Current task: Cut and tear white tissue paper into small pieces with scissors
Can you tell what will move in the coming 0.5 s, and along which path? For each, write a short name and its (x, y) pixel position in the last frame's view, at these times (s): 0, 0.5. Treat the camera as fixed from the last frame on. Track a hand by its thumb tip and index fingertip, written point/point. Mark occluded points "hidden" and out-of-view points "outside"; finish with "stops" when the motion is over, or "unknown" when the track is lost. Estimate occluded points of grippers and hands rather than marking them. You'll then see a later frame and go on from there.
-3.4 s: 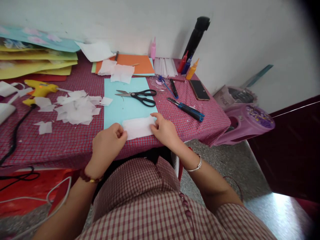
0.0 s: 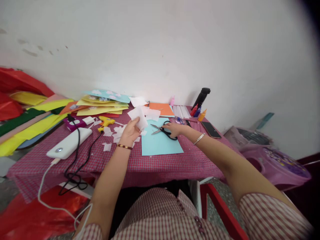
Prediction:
white tissue paper sheet: (138, 117) (132, 119)
left hand: (139, 118)/(139, 116) (133, 119)/(134, 117)

